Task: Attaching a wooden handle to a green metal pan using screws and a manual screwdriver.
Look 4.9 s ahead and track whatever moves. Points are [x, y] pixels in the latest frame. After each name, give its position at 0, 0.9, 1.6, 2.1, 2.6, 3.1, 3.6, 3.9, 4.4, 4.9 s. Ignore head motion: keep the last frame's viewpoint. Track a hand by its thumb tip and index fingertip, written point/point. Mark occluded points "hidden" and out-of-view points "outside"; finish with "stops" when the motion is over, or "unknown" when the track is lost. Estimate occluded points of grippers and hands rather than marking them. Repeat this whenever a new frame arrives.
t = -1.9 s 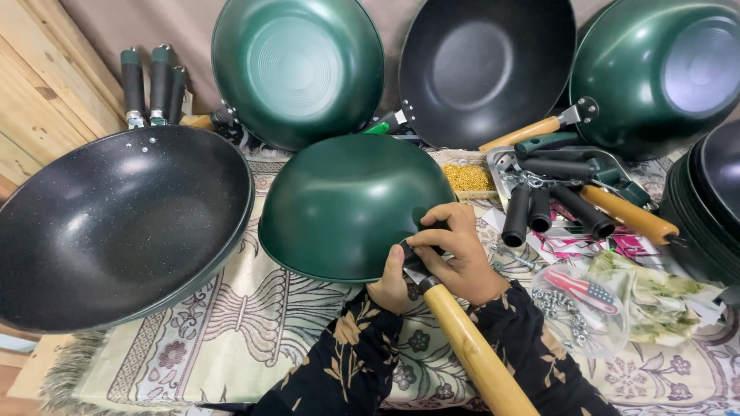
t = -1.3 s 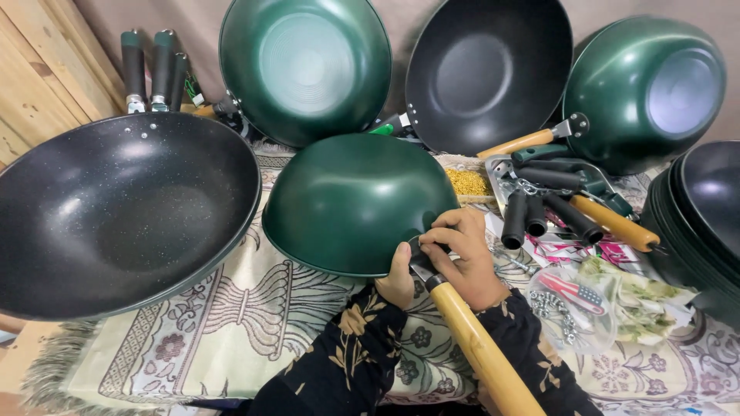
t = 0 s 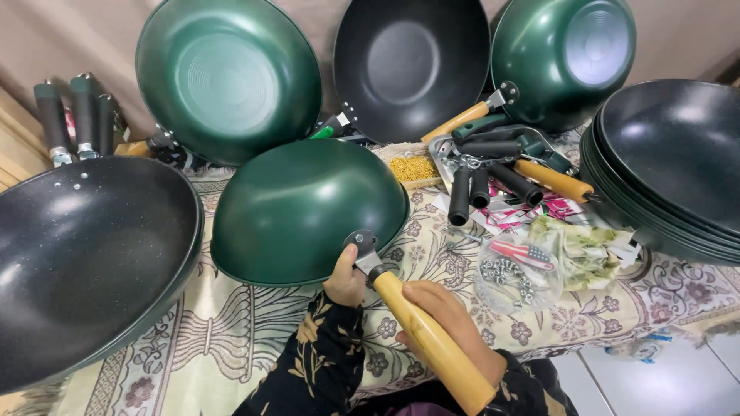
wooden handle with metal bracket: [424, 333] [402, 342] [427, 340] [434, 335] [424, 320] [415, 314] [422, 317] [424, 313] [408, 315] [423, 311]
small silver nut: [358, 238] [348, 240] [358, 239] [360, 237] [358, 231] [357, 231] [361, 232] [360, 230] [345, 229] [352, 224]
small silver screw: hidden hidden hidden [467, 271] [385, 210] [366, 233] [368, 225] [388, 214] [386, 239] [377, 231]
left hand: [356, 260]/[351, 248] [334, 253]/[354, 240] [359, 260]/[365, 247] [355, 259]/[354, 250] [355, 251]/[351, 230] [354, 247]/[336, 223] [362, 246]/[354, 228] [367, 243]/[359, 223] [348, 241]/[339, 213] [353, 251]/[350, 221]
right hand: [397, 336]/[404, 291] [532, 267]/[523, 268] [507, 284]/[510, 285] [481, 284]/[470, 274] [393, 211]/[385, 207] [374, 234]/[367, 234] [378, 227]/[371, 225] [396, 215]/[390, 212] [393, 236]/[388, 237] [387, 232]/[378, 227]

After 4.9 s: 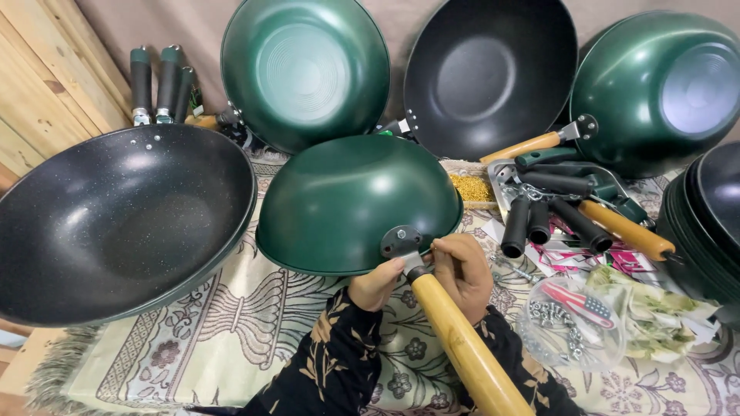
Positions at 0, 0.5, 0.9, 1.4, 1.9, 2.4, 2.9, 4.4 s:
green metal pan: [358, 206] [362, 206] [360, 206] [355, 201] [360, 202] [375, 206] stops
wooden handle with metal bracket: [462, 340] [482, 340] [471, 339] [450, 333] [455, 335] [454, 344] [449, 344] [436, 343]
small silver nut: [401, 233] [407, 233] [402, 235] [383, 227] [390, 229] [406, 240] [405, 242] [399, 244]
small silver screw: [431, 246] [435, 244] [429, 246] [448, 234] [450, 228] hidden hidden [416, 250]
left hand: [398, 261]/[400, 229] [404, 263]/[411, 238] [402, 256]/[401, 227] [394, 249]/[383, 217] [399, 253]/[386, 216] [404, 261]/[391, 229] [404, 259]/[389, 230] [397, 261]/[373, 235]
right hand: [442, 250]/[433, 242] [444, 244]/[438, 238] [437, 247]/[432, 241] [449, 240]/[451, 231] [452, 230]/[452, 223] [428, 242]/[434, 237] [426, 246]/[431, 234] [434, 263]/[428, 224]

